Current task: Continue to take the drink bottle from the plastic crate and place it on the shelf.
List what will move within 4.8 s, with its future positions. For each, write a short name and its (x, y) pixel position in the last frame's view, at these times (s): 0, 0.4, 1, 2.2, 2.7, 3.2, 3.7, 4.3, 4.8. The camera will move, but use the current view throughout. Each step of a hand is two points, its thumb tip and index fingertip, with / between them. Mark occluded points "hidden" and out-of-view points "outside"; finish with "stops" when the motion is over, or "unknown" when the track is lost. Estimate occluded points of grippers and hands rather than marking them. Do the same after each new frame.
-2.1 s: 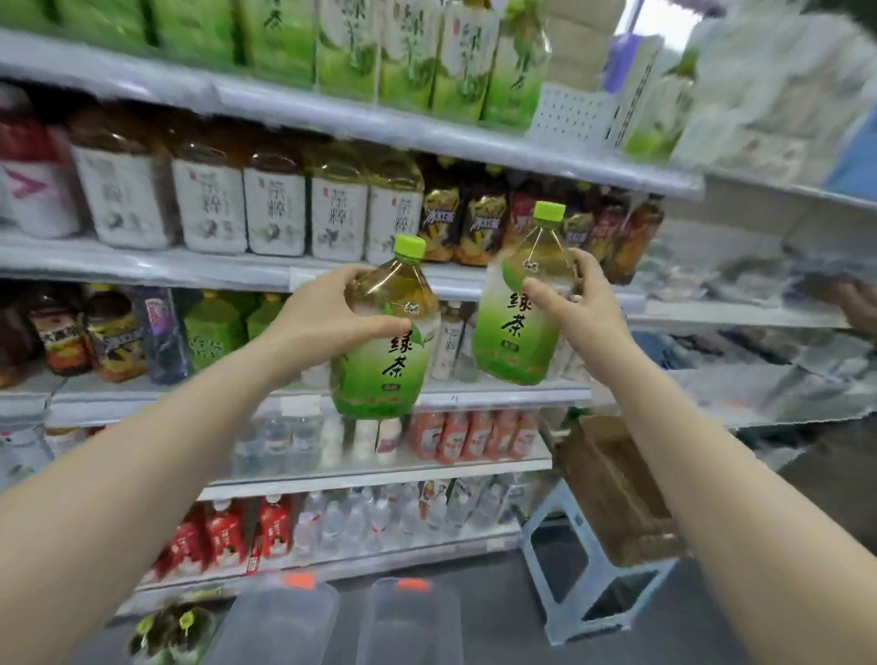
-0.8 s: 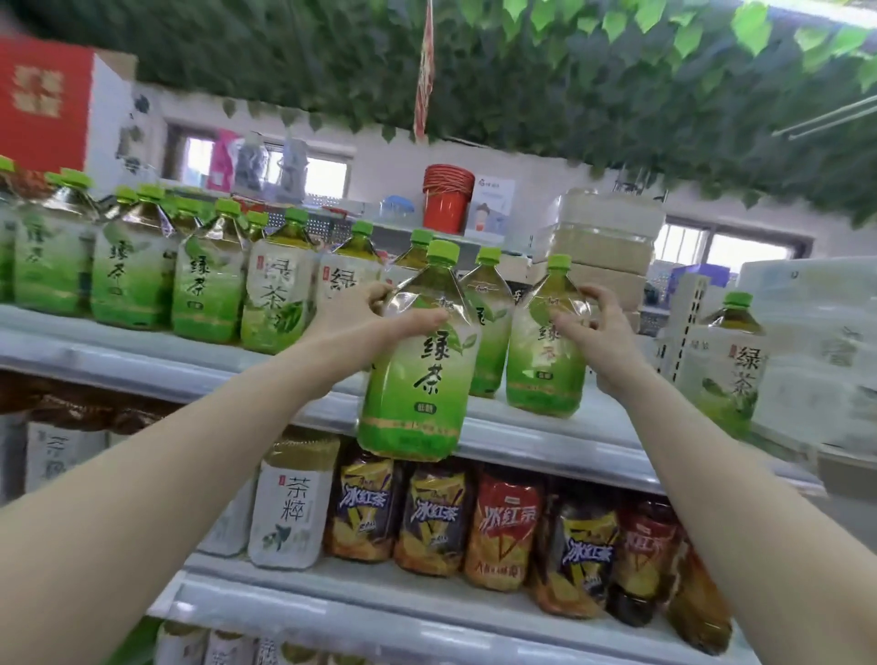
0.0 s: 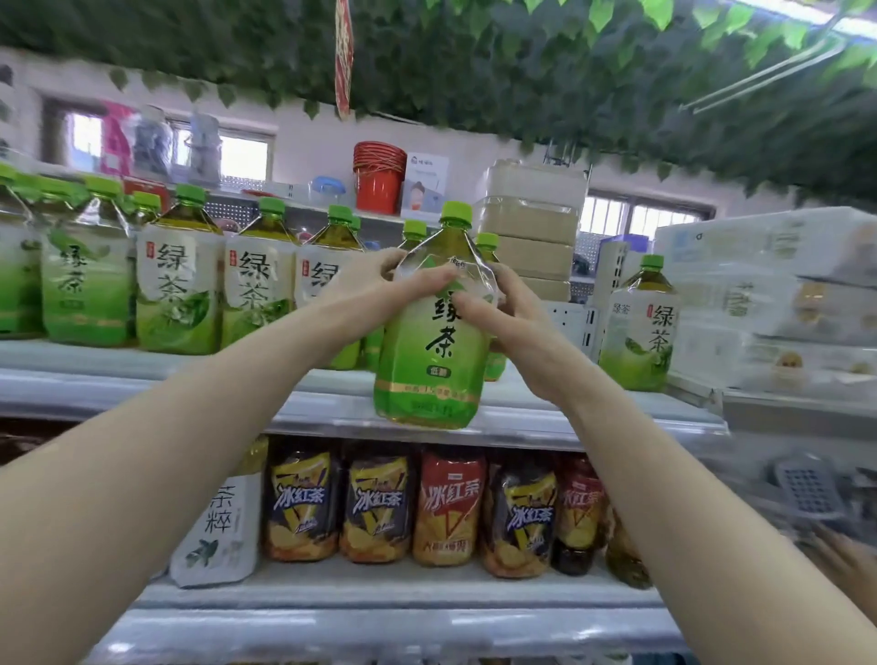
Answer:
green tea bottle with green label: (437, 324) (494, 302) (487, 318) (484, 310) stops
left hand: (459, 270)/(440, 274) (419, 310)/(413, 249) (415, 350)/(425, 261) (201, 430)/(202, 354) outside outside outside outside outside
right hand: (454, 302)/(459, 270) (505, 274)/(522, 246) (462, 348)/(478, 257) (334, 393)/(338, 332) outside outside outside outside outside

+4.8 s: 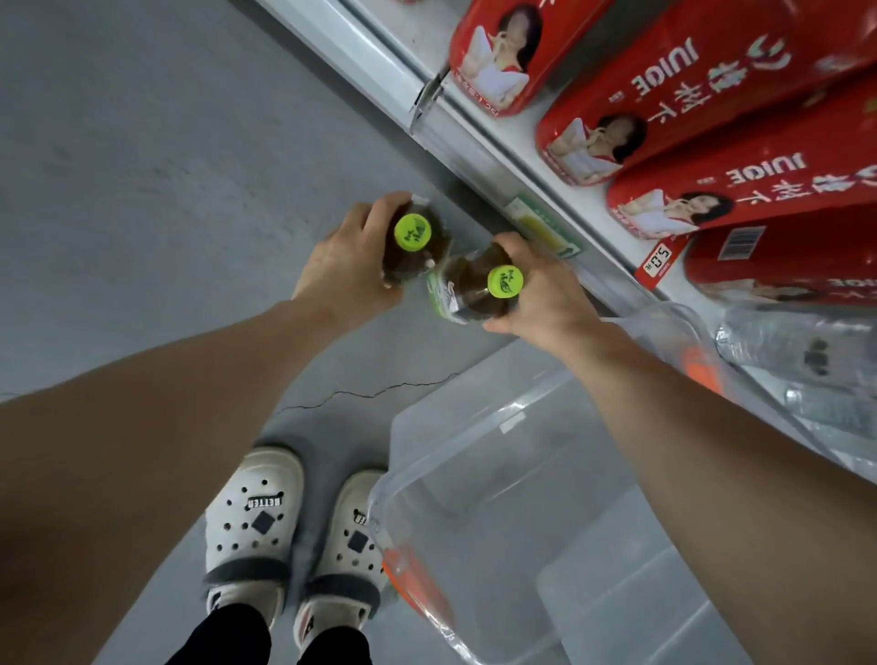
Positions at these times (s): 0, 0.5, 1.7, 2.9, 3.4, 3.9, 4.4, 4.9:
green tea bottle with green label: (410, 243) (282, 324) hidden hidden hidden hidden hidden hidden
green tea bottle with green label: (474, 285) (453, 301) hidden hidden hidden hidden hidden hidden
left hand: (396, 288)/(402, 198) (291, 360)/(252, 253) unknown
right hand: (482, 326)/(498, 248) (430, 297)/(486, 272) unknown

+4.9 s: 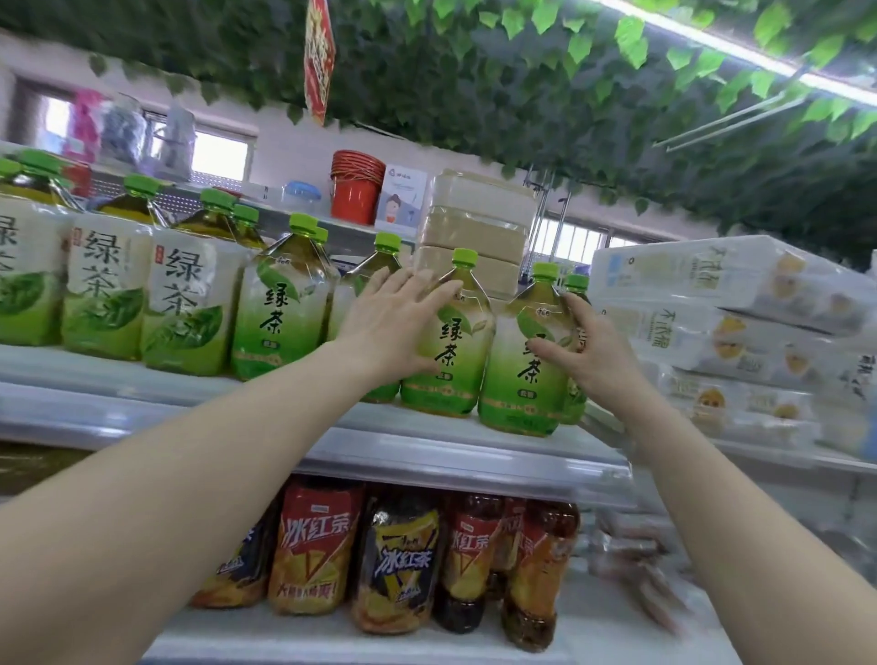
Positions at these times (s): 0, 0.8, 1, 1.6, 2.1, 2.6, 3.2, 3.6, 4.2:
green tea bottle with white label: (575, 354) (575, 354) (575, 354) (598, 357) (587, 356) stops
left hand: (446, 370)/(460, 274) (449, 392)/(469, 292) (487, 382)/(497, 288) (526, 409)/(562, 305) (464, 400)/(479, 290) (431, 395)/(458, 294) (373, 380)/(387, 277) (271, 351)/(302, 270) (197, 353)/(213, 271)
right hand: (529, 343)/(561, 290) (500, 342)/(540, 287) (585, 294)/(608, 272) (569, 297)/(574, 309) (518, 354)/(548, 293) (503, 390)/(541, 308) (440, 387)/(444, 309) (388, 368)/(382, 282) (338, 359)/(335, 280)

